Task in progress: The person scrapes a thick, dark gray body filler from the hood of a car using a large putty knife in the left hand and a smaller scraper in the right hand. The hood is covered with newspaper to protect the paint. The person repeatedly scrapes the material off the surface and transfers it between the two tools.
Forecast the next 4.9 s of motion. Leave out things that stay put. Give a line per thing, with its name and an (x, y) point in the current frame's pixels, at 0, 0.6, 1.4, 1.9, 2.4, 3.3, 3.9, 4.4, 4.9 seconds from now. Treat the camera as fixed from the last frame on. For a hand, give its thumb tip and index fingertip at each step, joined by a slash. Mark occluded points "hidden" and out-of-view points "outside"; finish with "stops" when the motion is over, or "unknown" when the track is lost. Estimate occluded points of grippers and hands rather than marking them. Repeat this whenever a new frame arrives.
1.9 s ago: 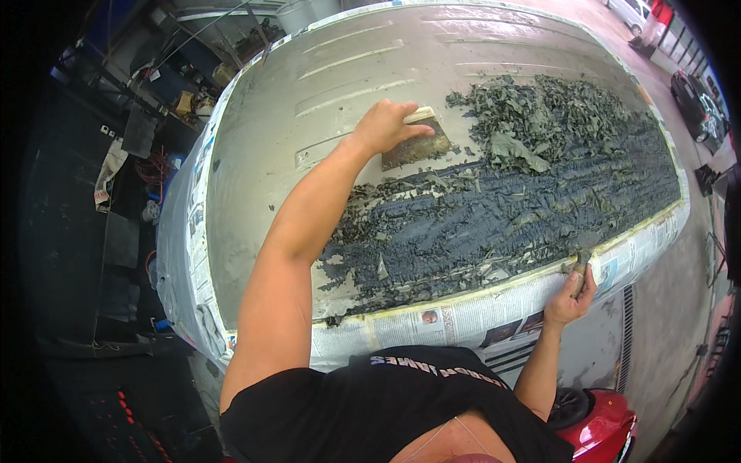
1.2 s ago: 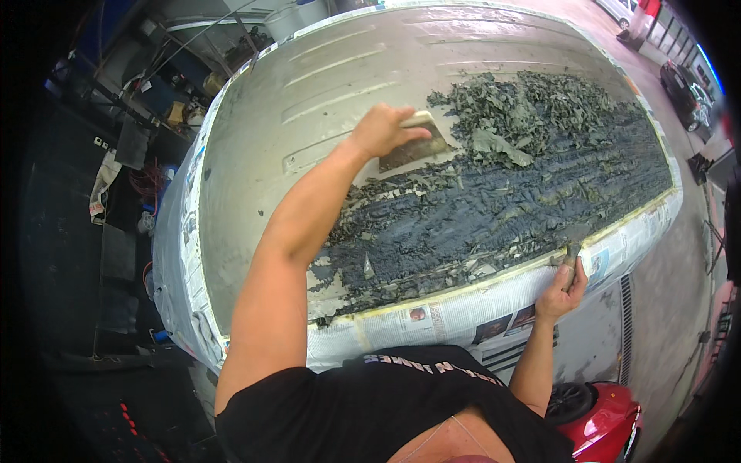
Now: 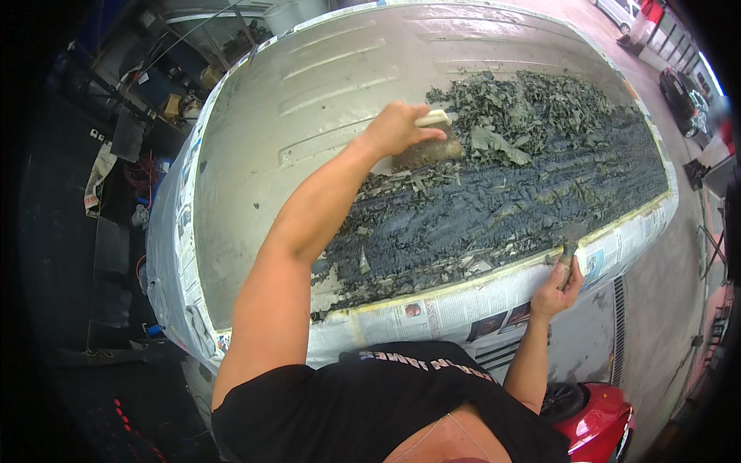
wide putty knife with white handle: (427, 147) (429, 146) (425, 155) (423, 150) (423, 151) (378, 145) (502, 111) (421, 110) (283, 175)
left hand: (443, 137)/(419, 123) (447, 134)/(424, 121) (441, 141)/(415, 129) (440, 141)/(418, 124) (439, 145)/(417, 131) (377, 124)/(365, 126) (496, 100)/(482, 101) (414, 87)/(403, 86) (285, 154)/(276, 156)

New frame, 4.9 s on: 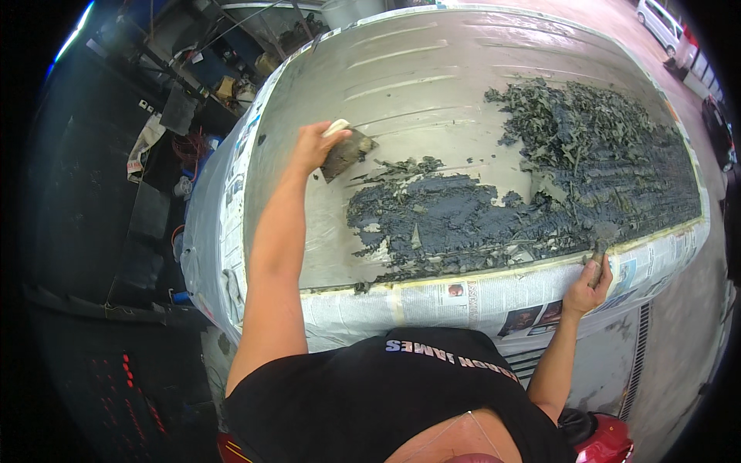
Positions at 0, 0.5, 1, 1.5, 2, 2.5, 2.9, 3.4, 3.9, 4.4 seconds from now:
wide putty knife with white handle: (345, 152) (463, 150) (345, 175) (450, 156) (358, 145) (368, 165) (360, 153) (363, 153) (358, 164) (369, 167)
left hand: (350, 132)/(340, 134) (472, 134)/(451, 127) (339, 154)/(331, 162) (439, 144)/(428, 151) (347, 122)/(343, 127) (373, 149)/(356, 145) (371, 147)/(354, 141) (379, 153)/(359, 148) (364, 149)/(339, 149) (375, 152)/(349, 151)

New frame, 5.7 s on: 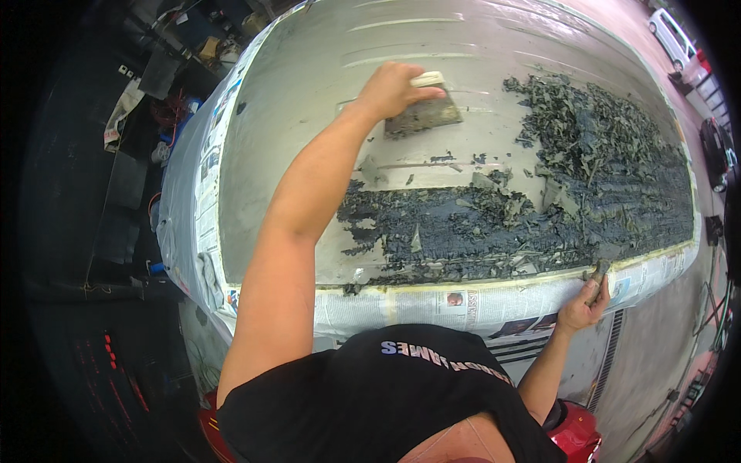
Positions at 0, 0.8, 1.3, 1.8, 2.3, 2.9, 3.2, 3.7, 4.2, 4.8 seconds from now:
wide putty knife with white handle: (425, 110) (434, 120) (437, 138) (439, 146) (529, 112) (570, 85) (570, 90) (456, 60) (260, 162) (409, 143)
small narrow scraper: (603, 266) (603, 266) (603, 265) (603, 268) (581, 142) (573, 157) (600, 116) (712, 159) (606, 161) (626, 274)
left hand: (449, 100)/(412, 93) (454, 121)/(420, 108) (456, 124)/(422, 111) (462, 135)/(429, 120) (530, 81)/(509, 92) (563, 54)/(549, 74) (555, 53)/(545, 72) (433, 27)/(427, 51) (237, 149)/(243, 145) (420, 126)/(406, 112)
right hand: (592, 282)/(606, 276) (592, 283)/(605, 278) (593, 281)/(606, 274) (593, 282)/(605, 276) (583, 170)/(588, 160) (584, 164)/(589, 157) (599, 142)/(602, 137) (685, 180)/(690, 170) (614, 192)/(619, 179) (617, 292)/(622, 286)

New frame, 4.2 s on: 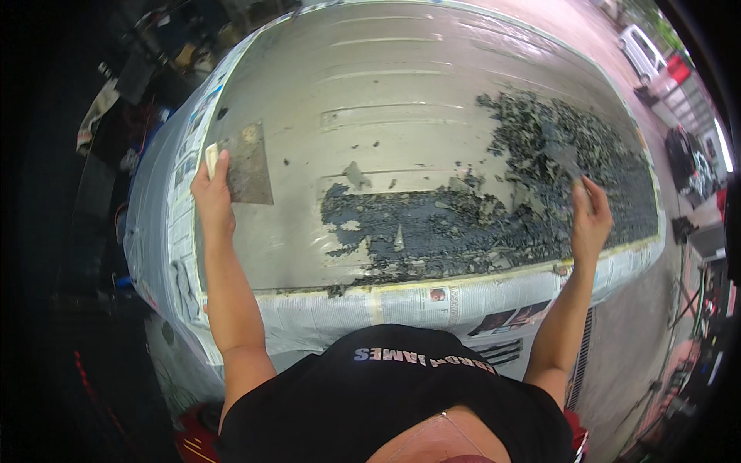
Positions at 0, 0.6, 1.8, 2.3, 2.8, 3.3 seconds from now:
wide putty knife with white handle: (245, 164) (388, 151) (305, 110) (326, 118) (444, 130) (295, 95)
small narrow scraper: (568, 163) (593, 265) (584, 264) (584, 265) (582, 262) (576, 264)
left hand: (224, 149)/(229, 147) (400, 136)/(386, 122) (308, 97)/(289, 101) (335, 109)/(310, 104) (446, 111)/(426, 102) (290, 77)/(275, 84)
right hand: (578, 189)/(581, 178) (587, 282)/(591, 277) (580, 278)/(586, 275) (580, 278)/(586, 275) (578, 275)/(584, 273) (571, 279)/(579, 275)

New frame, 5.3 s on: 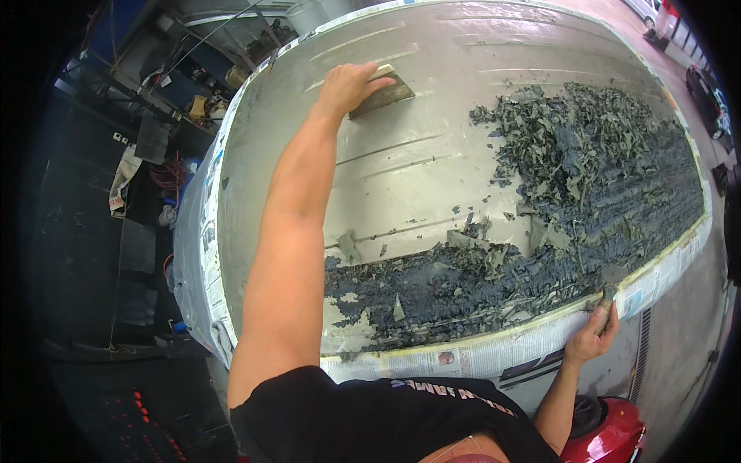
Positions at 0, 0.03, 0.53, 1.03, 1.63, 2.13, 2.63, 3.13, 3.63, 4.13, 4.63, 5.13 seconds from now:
wide putty knife with white handle: (383, 93) (384, 88) (480, 85) (264, 268) (295, 322) (298, 323) (291, 314) (289, 318) (288, 323) stops
small narrow scraper: (609, 291) (609, 287) (610, 282) (603, 279) (602, 282) (612, 279) (598, 275) (597, 277) (599, 275) (606, 277) (607, 270) (560, 300)
left hand: (392, 80)/(365, 75) (394, 78)/(367, 73) (485, 60)/(468, 60) (245, 281)/(246, 266) (276, 344)/(272, 325) (278, 345)/(275, 325) (275, 337)/(277, 325) (275, 340)/(281, 329) stops
right hand: (600, 308)/(613, 300) (599, 307)/(612, 300) (600, 300)/(612, 292) (594, 295)/(606, 288) (591, 285)/(612, 280) (598, 289)/(611, 279) (586, 278)/(605, 268) (586, 279)/(602, 266) (588, 276)/(607, 263) (594, 276)/(612, 265) (592, 285)/(607, 272) (564, 316)/(571, 298)

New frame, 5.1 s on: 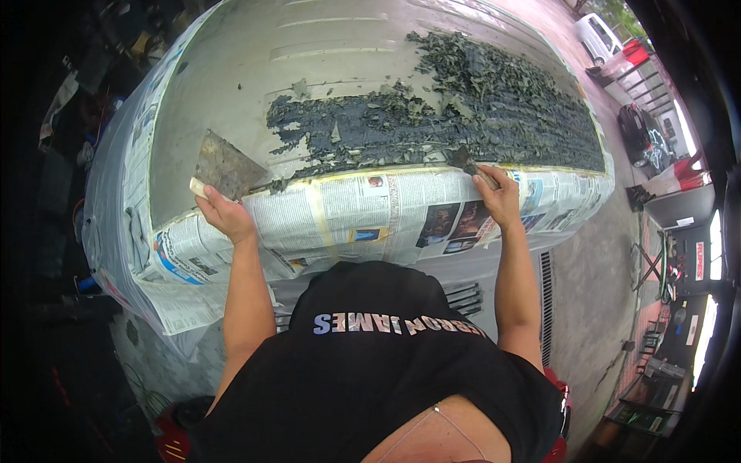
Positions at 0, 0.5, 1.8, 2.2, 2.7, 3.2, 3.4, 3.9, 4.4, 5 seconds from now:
small narrow scraper: (470, 167) (466, 164) (461, 168) (442, 166) (415, 167) (469, 157) (464, 167) (431, 106) (480, 137) (463, 164)
right hand: (475, 178)/(480, 168) (471, 175)/(475, 164) (467, 178)/(472, 167) (450, 178)/(453, 164) (424, 178)/(427, 166) (475, 167)/(479, 166) (473, 175)/(473, 176) (435, 114)/(440, 113) (488, 152)/(490, 146) (476, 175)/(471, 170)

